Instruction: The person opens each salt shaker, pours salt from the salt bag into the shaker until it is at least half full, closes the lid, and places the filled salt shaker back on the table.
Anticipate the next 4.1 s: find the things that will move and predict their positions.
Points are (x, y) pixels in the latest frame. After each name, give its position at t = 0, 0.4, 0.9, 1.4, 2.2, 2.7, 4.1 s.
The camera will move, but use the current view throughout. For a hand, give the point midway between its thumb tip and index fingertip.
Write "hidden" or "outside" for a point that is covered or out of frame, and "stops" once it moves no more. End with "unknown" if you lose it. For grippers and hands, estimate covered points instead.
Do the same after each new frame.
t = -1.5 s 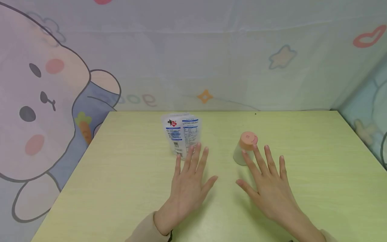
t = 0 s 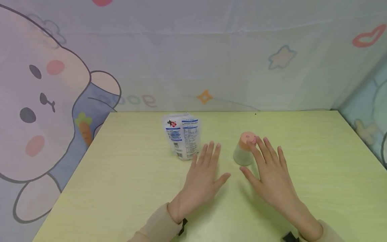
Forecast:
right hand: (242, 153) (242, 150) (241, 147) (242, 145) (242, 142) (242, 140) (242, 137)

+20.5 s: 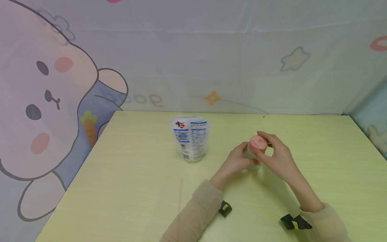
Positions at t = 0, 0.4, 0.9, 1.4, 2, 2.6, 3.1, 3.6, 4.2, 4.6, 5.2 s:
pink salt shaker lid: (258, 145) (258, 145) (258, 144) (258, 144) (258, 144) (260, 142) (265, 141) (272, 142) (277, 144) (278, 147) (278, 151)
right hand: (250, 140) (249, 140) (250, 140) (250, 140) (250, 139) (253, 138) (258, 136) (263, 136) (268, 140) (269, 143) (268, 147)

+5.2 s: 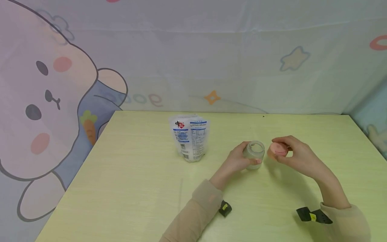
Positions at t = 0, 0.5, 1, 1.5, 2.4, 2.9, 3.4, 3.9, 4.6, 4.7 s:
pink salt shaker lid: (278, 151) (277, 155) (276, 159) (276, 160) stops
right hand: (268, 147) (268, 151) (267, 155) (265, 157) (266, 159) (266, 158) (264, 157) (264, 155) (266, 149) (266, 147)

